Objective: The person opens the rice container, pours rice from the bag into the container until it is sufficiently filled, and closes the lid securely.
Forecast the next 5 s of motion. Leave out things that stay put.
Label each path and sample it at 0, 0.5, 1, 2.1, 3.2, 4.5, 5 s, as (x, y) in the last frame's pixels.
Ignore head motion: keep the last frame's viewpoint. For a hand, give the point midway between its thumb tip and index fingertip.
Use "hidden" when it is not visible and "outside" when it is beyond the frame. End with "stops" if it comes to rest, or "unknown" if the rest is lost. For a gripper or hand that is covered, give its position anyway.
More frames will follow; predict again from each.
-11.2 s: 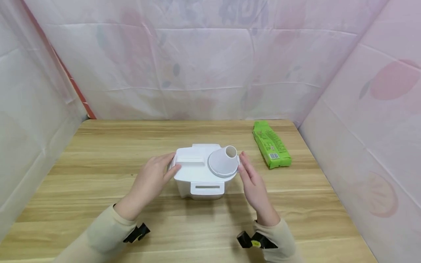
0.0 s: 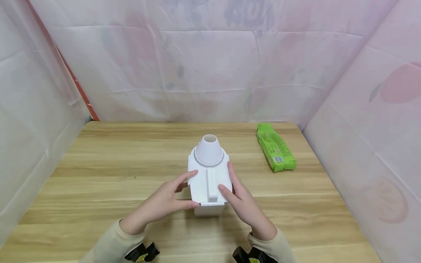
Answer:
white plastic lid with spout: (210, 172) (210, 169) (211, 163) (209, 150) (209, 142) (209, 133) (209, 130)
clear plastic rice container: (209, 199) (209, 196) (209, 190) (207, 178) (208, 169) (208, 160) (207, 156)
left hand: (204, 189) (204, 186) (204, 178) (203, 164) (204, 153) (204, 143) (203, 139)
right hand: (231, 174) (231, 171) (230, 165) unknown

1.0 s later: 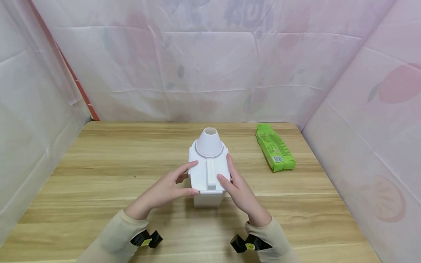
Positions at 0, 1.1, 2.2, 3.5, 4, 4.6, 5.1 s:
white plastic lid with spout: (210, 162) (209, 149) (209, 141) (209, 132) (209, 130) (208, 126) (208, 123)
clear plastic rice container: (209, 189) (207, 177) (208, 168) (208, 159) (207, 156) (207, 152) (207, 150)
left hand: (204, 178) (203, 163) (204, 152) (204, 142) (203, 138) (202, 135) (202, 132)

